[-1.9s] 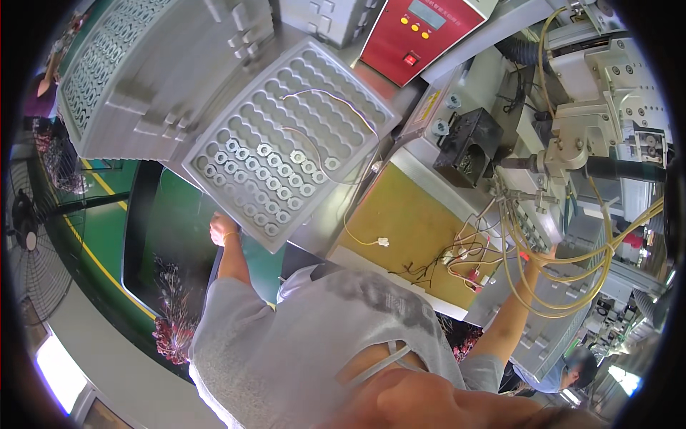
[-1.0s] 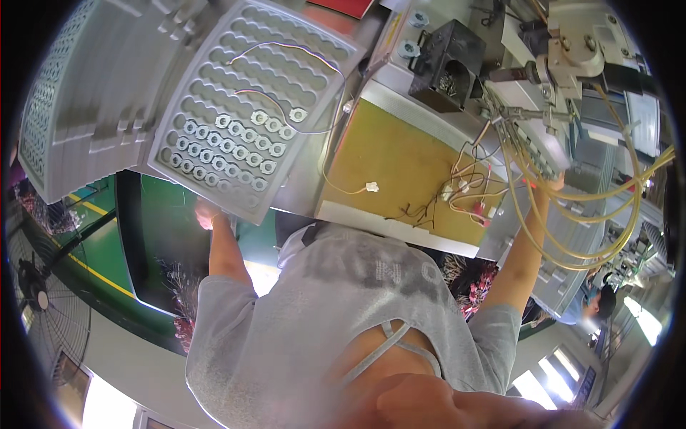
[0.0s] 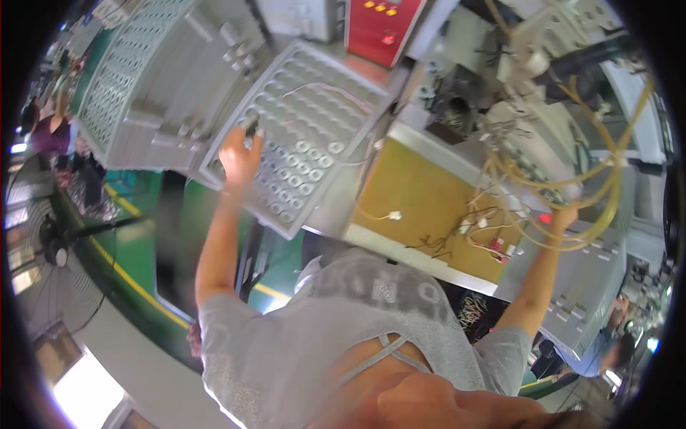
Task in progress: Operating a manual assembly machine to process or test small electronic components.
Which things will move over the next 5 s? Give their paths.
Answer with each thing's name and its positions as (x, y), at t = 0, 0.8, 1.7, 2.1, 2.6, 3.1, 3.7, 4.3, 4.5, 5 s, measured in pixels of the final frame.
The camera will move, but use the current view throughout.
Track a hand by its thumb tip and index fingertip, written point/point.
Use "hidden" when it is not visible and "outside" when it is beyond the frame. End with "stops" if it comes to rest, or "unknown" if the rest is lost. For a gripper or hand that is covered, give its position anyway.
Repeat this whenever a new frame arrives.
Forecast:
wire harness with white plug: (362, 106) (362, 114) (395, 235) (393, 207) (401, 269) (422, 230) (421, 226) (428, 228) stops
left hand: (259, 133)/(254, 122) (271, 80)/(274, 76) (353, 314)/(339, 310) (385, 222)/(412, 221) (417, 279)/(427, 275) (420, 235)/(432, 230) (417, 231)/(426, 223) (424, 229)/(437, 220) (424, 231)/(437, 221) (424, 223)/(438, 214)

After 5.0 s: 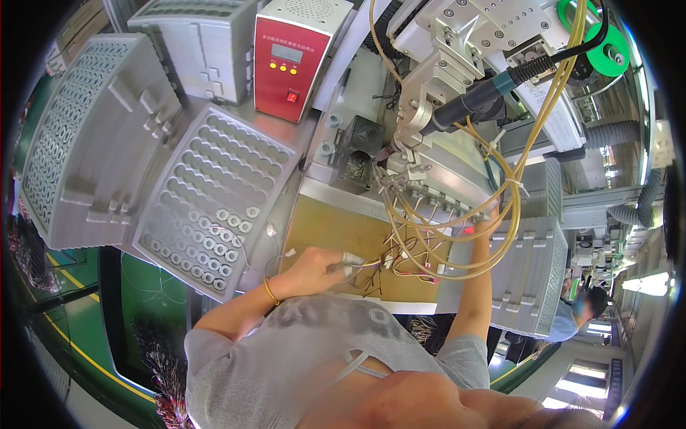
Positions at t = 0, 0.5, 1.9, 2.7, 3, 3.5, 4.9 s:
wire harness with white plug: (358, 266) (359, 269) (358, 267) (362, 283) (358, 282) (350, 276) (359, 264)
metal ring housing: (327, 149) (327, 149) (327, 149) (327, 149) (327, 149) (327, 149) (335, 238)
left hand: (348, 270)/(359, 259) (348, 273)/(360, 262) (346, 272)/(358, 261) (347, 285)/(361, 279) (339, 280)/(350, 271) (334, 271)/(343, 261) (331, 252)/(335, 222)
right hand: (481, 202)/(492, 194) (482, 203)/(490, 198) (476, 217)/(488, 208) (394, 277)/(395, 261) (365, 289)/(363, 279) (359, 284)/(357, 276) (360, 251)/(359, 243)

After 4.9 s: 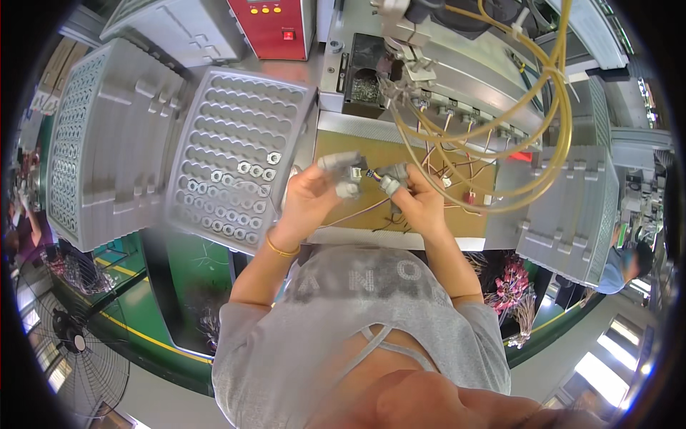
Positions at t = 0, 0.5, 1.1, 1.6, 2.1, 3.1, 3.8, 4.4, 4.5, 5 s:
wire harness with white plug: (386, 198) (391, 218) (402, 223) (402, 228) (400, 230) (383, 196) (303, 174) (301, 160) stops
metal ring housing: (355, 173) (378, 198) (384, 205) (384, 207) (380, 194) (367, 177) (340, 179) stops
left hand: (351, 188)/(351, 154) (376, 213)/(383, 178) (381, 221)/(388, 189) (382, 225)/(388, 190) (378, 193)/(387, 180) (364, 178)/(370, 163) (341, 109)/(347, 108) (360, 95)/(352, 104) stops
right hand: (385, 184)/(383, 175) (395, 203)/(396, 201) (407, 212)/(408, 210) (407, 216)/(408, 213) (396, 203)/(395, 197) (381, 184)/(389, 160) (374, 191)/(377, 166) (368, 190)/(368, 168) stops

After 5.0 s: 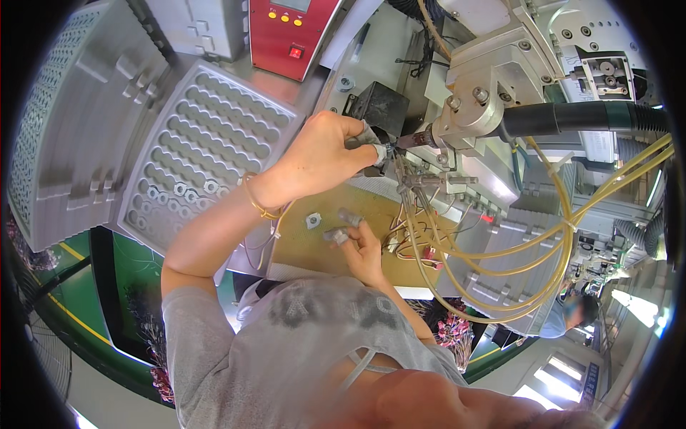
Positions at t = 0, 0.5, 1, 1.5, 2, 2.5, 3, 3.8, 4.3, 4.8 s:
wire harness with white plug: (286, 208) (286, 207) (287, 207) (285, 207) (287, 206) (287, 207) (284, 205) (312, 244) (359, 270) (362, 279)
metal ring housing: (313, 221) (313, 221) (313, 221) (313, 221) (313, 221) (313, 221) (313, 221) (316, 223) (318, 225) (358, 256)
left hand: (370, 152)/(354, 158) (372, 150)/(358, 159) (369, 154)/(357, 156) (367, 152)/(359, 155) (370, 151)/(359, 157) (370, 152)/(364, 156) (360, 151)/(361, 151) (356, 229)/(367, 216) (316, 227)/(324, 202) (348, 263)/(357, 235)
right hand: (339, 237)/(342, 214) (340, 236)/(343, 214) (340, 236)/(343, 215) (340, 237)/(343, 214) (340, 235)/(343, 214) (339, 236)/(343, 214) (339, 236)/(343, 214) (335, 243)/(347, 210) (394, 249)/(392, 236) (372, 257)/(370, 251)

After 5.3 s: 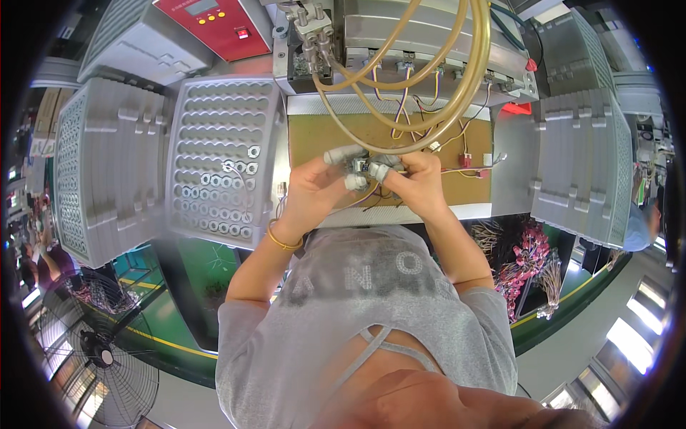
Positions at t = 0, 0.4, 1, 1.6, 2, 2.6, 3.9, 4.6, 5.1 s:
wire harness with white plug: (372, 192) (375, 190) (376, 197) (352, 198) (369, 203) hidden (362, 186) (337, 185) (338, 188)
metal ring housing: (359, 166) (360, 166) (335, 156) (503, 178) hidden hidden hidden hidden hidden
metal ring housing: (280, 32) (280, 32) hidden hidden hidden hidden (265, 57) (307, 156) (325, 161)
left hand: (358, 182)/(360, 150) (359, 181)/(360, 148) (339, 159)/(343, 137) (493, 181)/(509, 167) (521, 107)/(529, 103) (422, 171)/(438, 158) (271, 74)/(257, 46) (312, 170)/(305, 137) (326, 177)/(321, 143)
right hand: (377, 171)/(374, 166) (382, 167)/(383, 164) (381, 174)/(383, 168) (357, 197)/(353, 183) (380, 207)/(378, 201) (379, 205)/(371, 193) (363, 155)/(365, 151) (347, 155)/(345, 152) (346, 165)/(346, 162)

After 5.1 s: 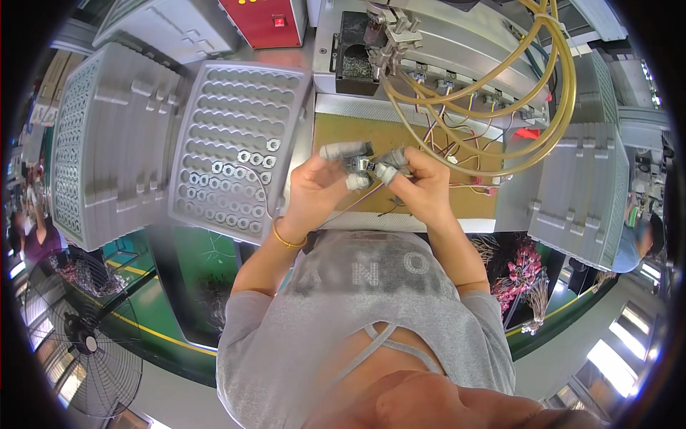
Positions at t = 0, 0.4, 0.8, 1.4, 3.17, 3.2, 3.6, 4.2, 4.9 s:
wire harness with white plug: (371, 192) (370, 192) (372, 194) (371, 192) (396, 215) (396, 214) (396, 219) (383, 190) (384, 211)
metal ring housing: (362, 164) (364, 169) (370, 174) (340, 113) hidden hidden hidden hidden hidden
left hand: (361, 180)/(359, 146) (366, 186)/(367, 152) (366, 185)/(368, 155) (337, 121)/(334, 91) (528, 87)/(527, 87) (527, 87)/(526, 87) (541, 155)/(551, 152) (213, 190)/(207, 182) (216, 159)/(212, 152)
right hand: (382, 171)/(381, 167) (385, 174)/(383, 170) (392, 179)/(388, 172) (399, 163)/(400, 163) (414, 224)/(405, 206) (414, 223)/(405, 205) (417, 221)/(411, 207) (460, 158)/(465, 162) (386, 156)/(387, 153)

